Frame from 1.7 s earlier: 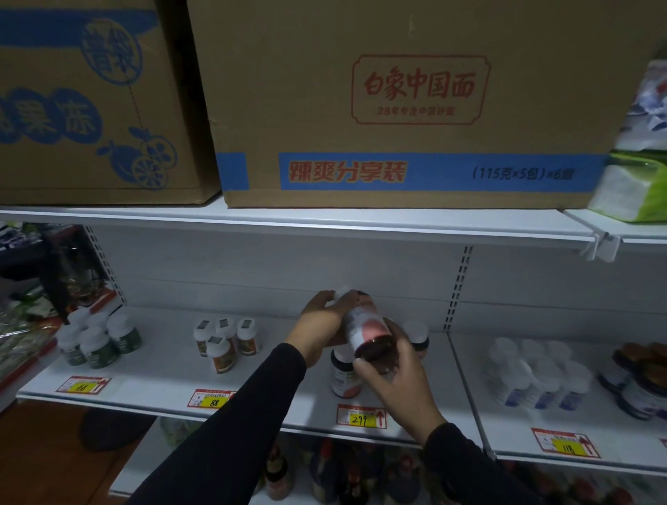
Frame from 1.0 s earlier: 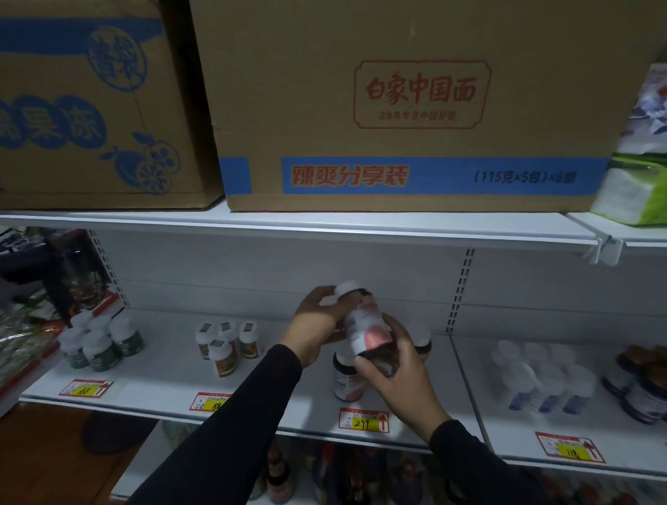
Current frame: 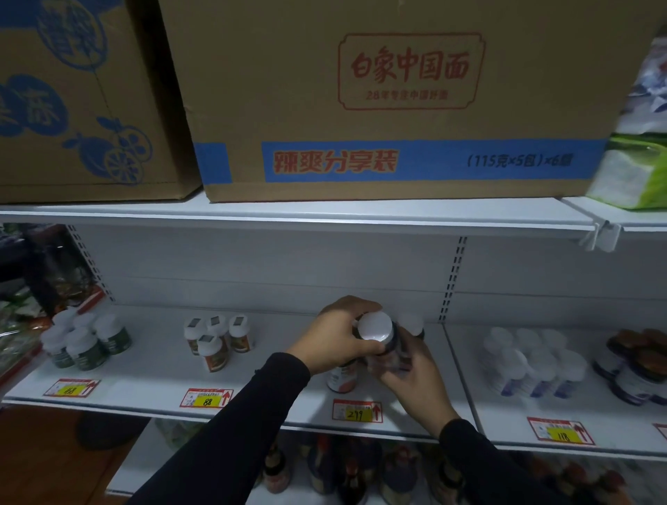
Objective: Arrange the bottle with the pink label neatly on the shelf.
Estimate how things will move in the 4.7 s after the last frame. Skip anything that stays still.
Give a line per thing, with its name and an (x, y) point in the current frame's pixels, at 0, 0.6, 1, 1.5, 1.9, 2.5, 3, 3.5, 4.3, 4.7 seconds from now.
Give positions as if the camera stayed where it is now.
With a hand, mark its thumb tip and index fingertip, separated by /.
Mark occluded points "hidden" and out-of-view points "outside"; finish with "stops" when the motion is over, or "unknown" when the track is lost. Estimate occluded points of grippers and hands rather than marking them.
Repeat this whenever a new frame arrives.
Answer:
dark bottle with pink label and white cap: (376, 339) (377, 362) stops
dark bottle with pink label and white cap: hidden (351, 315) (351, 315) (351, 315) (354, 317) (339, 294) (339, 323) (332, 324) stops
left hand: (384, 343)/(380, 303) (389, 351)/(379, 328) (390, 350)/(374, 339) (352, 313)/(338, 297) (357, 320)/(343, 307) (334, 271)/(319, 260) (338, 281)/(335, 296) (328, 288)/(331, 289) (326, 281)/(329, 284) (330, 283)/(328, 284)
right hand: (368, 364)/(384, 324) (395, 394)/(408, 374) (401, 390)/(420, 385) (404, 385)/(422, 390) (404, 388)/(422, 393) (407, 346)/(410, 343) (332, 354)/(353, 318) (320, 362)/(343, 312) (333, 342)/(342, 313) (325, 354)/(343, 312)

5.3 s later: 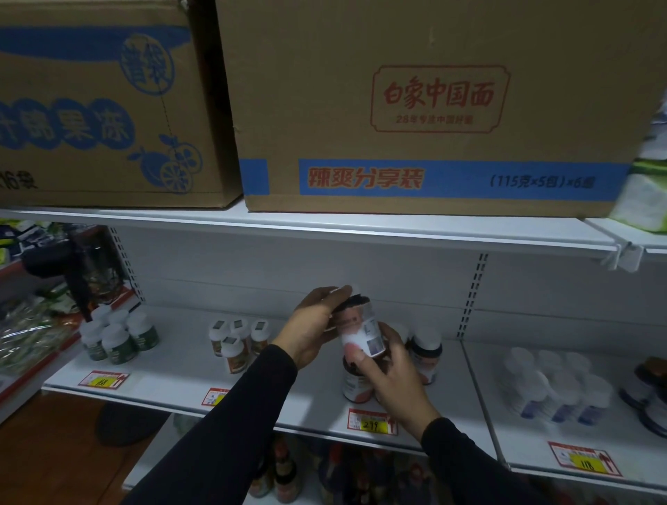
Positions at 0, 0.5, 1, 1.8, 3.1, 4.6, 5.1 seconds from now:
dark bottle with pink label and white cap: (357, 325) (355, 326) (354, 328) (358, 317) (355, 303) hidden hidden
left hand: (351, 289)/(350, 293) (355, 293)/(347, 294) (355, 303)/(354, 312) (366, 322)/(349, 280) (359, 291)/(342, 271) (406, 334)/(396, 316) (404, 314)/(391, 295)
right hand: (352, 350)/(363, 325) (350, 359)/(362, 323) (341, 356)/(362, 313) (349, 349)/(365, 310) (404, 348)/(420, 321) (422, 400)/(441, 411) (438, 386)/(448, 370)

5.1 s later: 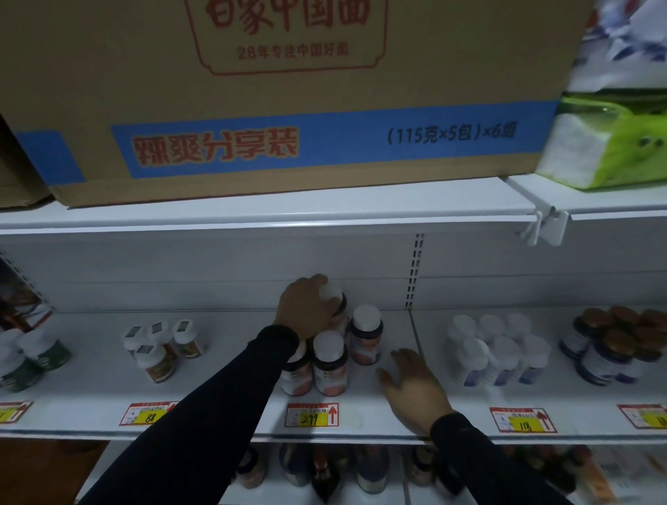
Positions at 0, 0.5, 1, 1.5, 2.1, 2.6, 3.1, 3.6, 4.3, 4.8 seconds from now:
dark bottle with pink label and white cap: (333, 308) (327, 319) (293, 349) (231, 359) (244, 349) (287, 336) (300, 341) (299, 339) (290, 336) (306, 343)
left hand: (336, 297)/(324, 277) (307, 273)/(294, 269) (286, 305)/(284, 295) (249, 305)/(254, 301) (256, 299)/(266, 298) (289, 289)/(301, 292) (298, 283)/(305, 289) (299, 291)/(302, 301) (309, 318)/(294, 285) (323, 354)/(320, 302)
right hand: (379, 368)/(392, 347) (336, 343)/(349, 307) (301, 363)/(304, 338) (251, 382)/(259, 345) (270, 366)/(273, 333) (304, 350)/(300, 327) (307, 359)/(315, 323) (297, 372)/(314, 319) (296, 368)/(313, 316) (308, 359)/(321, 307)

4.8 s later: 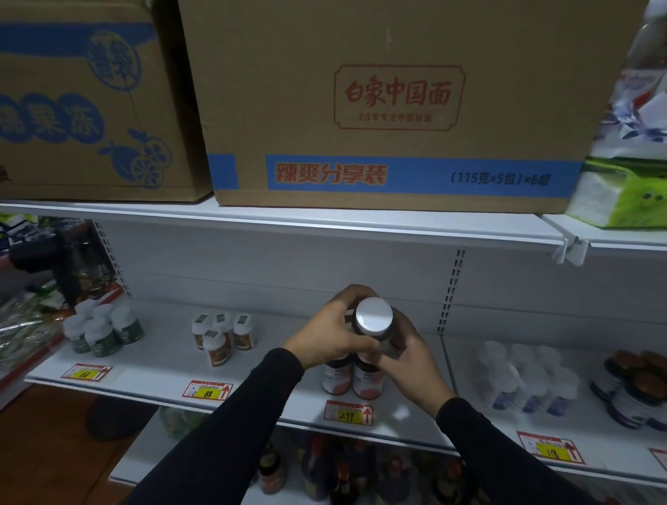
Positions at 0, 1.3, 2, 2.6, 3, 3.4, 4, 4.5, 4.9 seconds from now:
dark bottle with pink label and white cap: (405, 341) (405, 341) (406, 343) (414, 323) (410, 339) (410, 349) (391, 346) (390, 343) (388, 338)
left hand: (378, 343)/(378, 301) (383, 326)/(379, 309) (412, 335)/(399, 308) (417, 313)/(406, 295) (407, 306)/(395, 301) (415, 309)/(398, 309) (388, 316)/(387, 317) (384, 312)/(382, 314) (385, 303)/(376, 305)
right hand: (361, 349)/(375, 307) (405, 386)/(425, 361) (410, 393)/(426, 400) (410, 394)/(423, 406) (432, 355)/(424, 351) (406, 364)/(412, 341) (385, 368)/(393, 338) (379, 371)/(391, 339) (376, 371)/(392, 336)

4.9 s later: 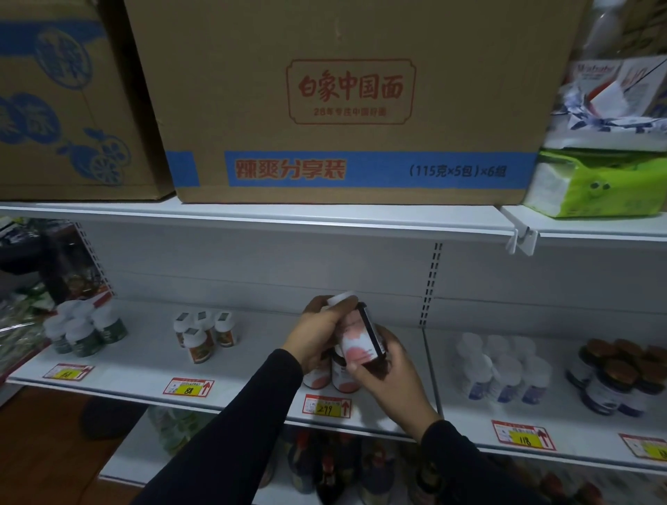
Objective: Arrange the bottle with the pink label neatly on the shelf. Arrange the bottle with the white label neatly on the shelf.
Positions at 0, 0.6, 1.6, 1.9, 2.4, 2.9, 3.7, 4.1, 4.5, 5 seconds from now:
dark bottle with pink label and white cap: (359, 331) (363, 329) (370, 317) (370, 320) (374, 321) (382, 329) (387, 338) (384, 344) stops
left hand: (355, 297)/(349, 299) (358, 294)/(354, 295) (372, 289)/(364, 301) (365, 282)/(367, 308) (384, 336)/(375, 287) (394, 339)/(392, 305) (392, 329)/(388, 304) (388, 332)/(382, 315) (389, 331)/(379, 317) (388, 338)/(378, 327)
right hand: (347, 365)/(364, 330) (358, 358)/(366, 329) (358, 356)/(376, 317) (353, 362)/(374, 320) (362, 356)/(378, 317) (372, 349)/(386, 314) (381, 388)/(399, 369) (384, 396)/(399, 396) (385, 395)/(399, 400) (422, 364)/(421, 341)

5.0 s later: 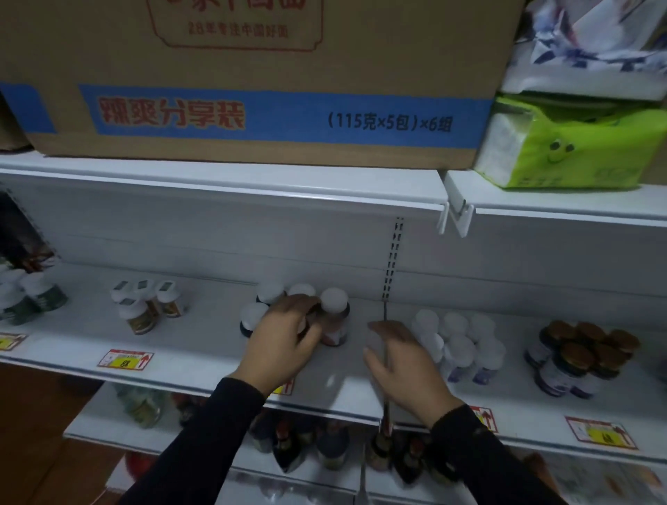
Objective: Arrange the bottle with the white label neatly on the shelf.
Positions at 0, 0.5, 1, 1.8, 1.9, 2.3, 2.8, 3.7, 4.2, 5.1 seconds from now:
small white bottle with white and blue label: (430, 351) (430, 351) (426, 353) (423, 349) (429, 350) (437, 353) (439, 357) (438, 352) (448, 347) (450, 345)
left hand: (324, 320)/(318, 306) (381, 336)/(374, 322) (438, 366)/(417, 341) (431, 348)/(420, 332) (435, 346)/(427, 333) (423, 329)/(425, 328) (425, 331)/(428, 333) (429, 320)/(426, 316) (445, 311)/(444, 310) (448, 307)/(446, 306)
right hand: (364, 346)/(368, 321) (465, 356)/(475, 334) (501, 381)/(507, 356) (456, 379)/(454, 343) (448, 389)/(454, 348) (448, 385)/(453, 352) (449, 390)/(453, 349) (442, 383)/(450, 344) (447, 382)/(459, 341) (450, 382)/(467, 345)

